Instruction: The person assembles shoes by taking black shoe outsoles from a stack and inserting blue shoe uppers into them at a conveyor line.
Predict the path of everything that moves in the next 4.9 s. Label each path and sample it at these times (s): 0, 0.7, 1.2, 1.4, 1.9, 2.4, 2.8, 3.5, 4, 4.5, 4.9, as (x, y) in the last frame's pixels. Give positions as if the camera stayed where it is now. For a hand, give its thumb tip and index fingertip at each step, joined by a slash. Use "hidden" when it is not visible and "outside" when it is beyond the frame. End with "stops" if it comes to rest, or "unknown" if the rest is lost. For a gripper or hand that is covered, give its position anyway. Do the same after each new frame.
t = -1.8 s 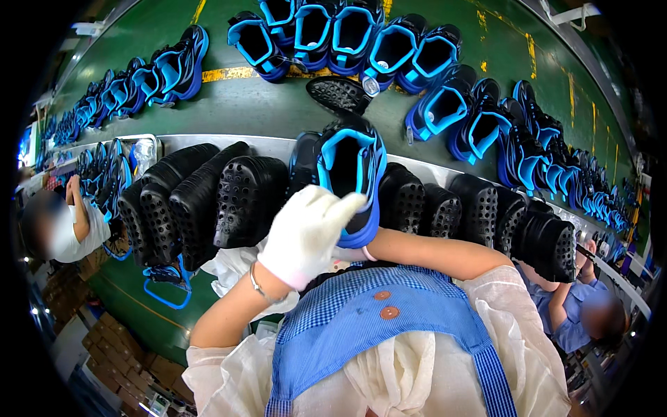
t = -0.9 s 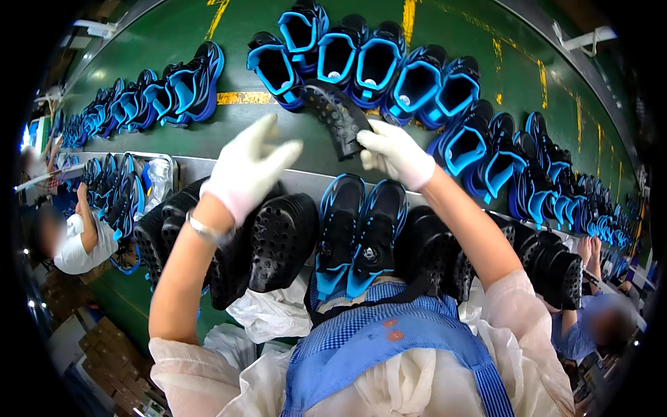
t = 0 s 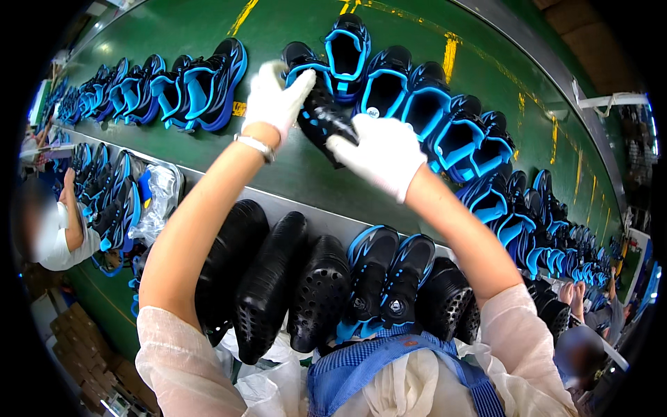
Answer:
black perforated shoe insert: hidden hidden hidden hidden hidden hidden (483, 318) (472, 312) (398, 212) (359, 171) hidden
black and blue sneaker: (304, 73) (302, 82) (293, 81) (284, 82) (267, 92) (273, 104) (260, 121) stops
black and blue sneaker: (347, 54) (347, 54) (347, 54) (347, 54) (326, 79) (346, 134) (346, 134) (346, 134) (346, 134) (325, 116) (329, 127)
left hand: (306, 80)/(283, 69) (304, 106)/(297, 92) (323, 127)/(315, 115) (313, 130)/(301, 125) (282, 133)/(272, 133) (290, 162)/(288, 144) (259, 157)/(259, 126) (491, 313)/(486, 282) (411, 210)/(407, 194) (324, 131)/(327, 98) (323, 97)/(320, 83)
right hand: (332, 145)/(364, 144) (308, 102)/(308, 98) (300, 89)/(294, 84) (299, 75)/(311, 76) (329, 131)/(330, 129) (415, 199)/(414, 175) (503, 331)/(507, 326) (483, 359)/(503, 328) (423, 256)/(439, 231) (383, 189)/(404, 182) (320, 129)/(332, 124)

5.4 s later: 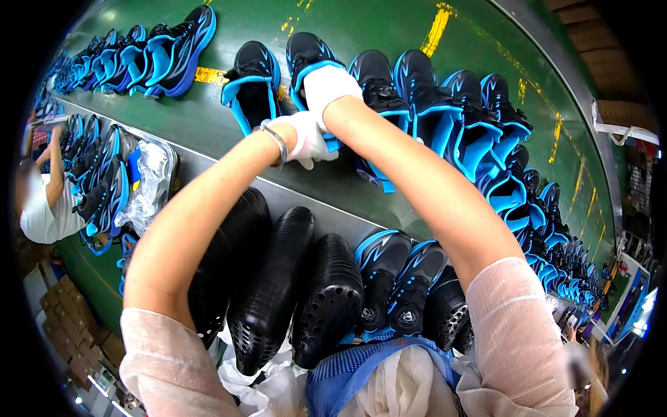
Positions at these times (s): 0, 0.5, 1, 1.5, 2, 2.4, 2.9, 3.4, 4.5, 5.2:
black perforated shoe insert: hidden hidden (451, 313) (451, 313) (450, 315) (468, 345) (383, 224) (351, 109) hidden hidden
black and blue sneaker: (253, 89) (244, 75) (206, 56) stops
black and blue sneaker: (316, 83) (301, 74) (239, 59) stops
black and blue sneaker: (379, 102) (379, 102) (379, 102) (379, 102) (379, 102) (379, 102) (379, 102) (352, 99) (337, 92) (305, 98)
left hand: (339, 155)/(329, 145) (304, 134)/(292, 116) (209, 96)/(206, 73) (398, 239)/(419, 205) (440, 307)/(447, 285) (504, 322)/(498, 297) (408, 153)/(395, 157) (348, 160)/(351, 144) (333, 158)/(345, 143) (289, 141)/(298, 109)
right hand: (314, 102)/(312, 91) (308, 111)/(313, 95) (484, 270)/(487, 262) (436, 350)/(454, 324) (442, 345)/(452, 331) (470, 376)/(492, 357) (408, 287)/(426, 247) (369, 126)/(383, 120) (329, 97)/(322, 85) (527, 304)/(531, 294)

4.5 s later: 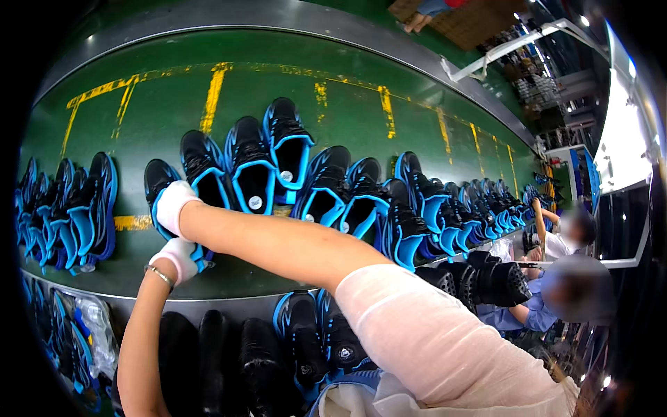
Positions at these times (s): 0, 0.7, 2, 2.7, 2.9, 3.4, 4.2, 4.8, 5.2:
black perforated shoe insert: hidden hidden (354, 293) (219, 215) (188, 201) hidden hidden hidden hidden
black and blue sneaker: (172, 206) (152, 224) (164, 236) (164, 236) (164, 236) (164, 236) (130, 220) (126, 227) (126, 227)
black and blue sneaker: (206, 171) (206, 171) (206, 171) (191, 187) (189, 190) (183, 183) (162, 195) (150, 195) (150, 195)
black and blue sneaker: (251, 167) (251, 167) (251, 167) (251, 167) (251, 167) (251, 167) (251, 167) (224, 202) (301, 194)
black and blue sneaker: (288, 146) (288, 146) (288, 146) (288, 146) (288, 146) (288, 146) (288, 146) (267, 160) (341, 170)
black and blue sneaker: (322, 190) (322, 190) (322, 190) (322, 190) (322, 190) (322, 190) (322, 190) (325, 212) (380, 213)
black and blue sneaker: (361, 200) (361, 200) (361, 200) (361, 200) (361, 200) (361, 200) (361, 200) (365, 193) (410, 196)
left hand: (200, 259)/(204, 242) (160, 264)/(155, 233) (370, 298)/(357, 277) (171, 152)/(165, 149) (167, 155)/(160, 159) (209, 244)/(199, 222) (194, 245)/(180, 230) (269, 225)/(265, 210) (358, 224)/(350, 211)
right hand: (166, 216)/(160, 206) (435, 281)/(433, 270) (376, 327)/(379, 295) (235, 219)/(264, 215) (193, 198)/(225, 182) (188, 201)/(188, 197) (222, 236)/(232, 219) (339, 254)/(332, 235) (398, 243)/(394, 227)

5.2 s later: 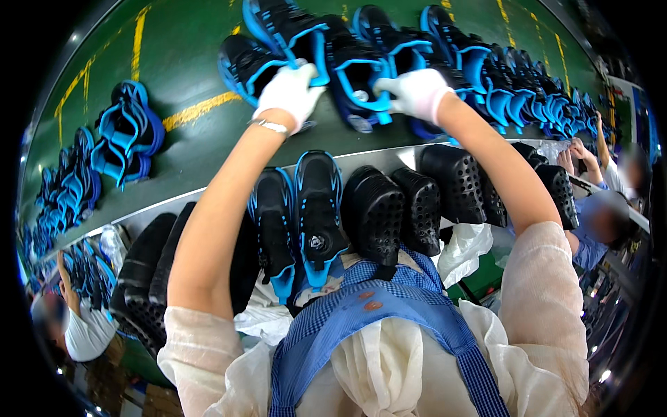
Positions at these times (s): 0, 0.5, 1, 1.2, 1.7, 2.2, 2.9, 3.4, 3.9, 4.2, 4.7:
black perforated shoe insert: (379, 217) (379, 217) (379, 217) (383, 217) (338, 200) (271, 131) hidden hidden hidden hidden hidden
black and blue sneaker: (250, 70) (249, 92) (249, 92) (249, 92) (249, 92) (241, 83) (242, 83) (236, 86) (233, 84) (206, 107) (261, 108)
black and blue sneaker: (292, 33) (282, 55) stops
black and blue sneaker: (399, 50) (387, 59) stops
left hand: (322, 88)/(313, 75) (276, 170)/(269, 148) (340, 209)/(339, 195) (350, 208)/(349, 192) (310, 151)/(302, 135) (239, 106)/(225, 77) (250, 129)/(240, 114) (280, 143)/(277, 131) (263, 136)/(256, 127) (208, 154)/(207, 135) (390, 200)/(393, 168)
right hand: (387, 111)/(384, 92) (357, 186)/(366, 173) (389, 263)/(389, 223) (399, 262)/(398, 231) (363, 249)/(363, 186) (287, 150)/(313, 136) (253, 100)/(254, 97) (250, 101)/(250, 99) (251, 111)/(263, 100) (461, 229)/(468, 199) (461, 259)/(470, 234)

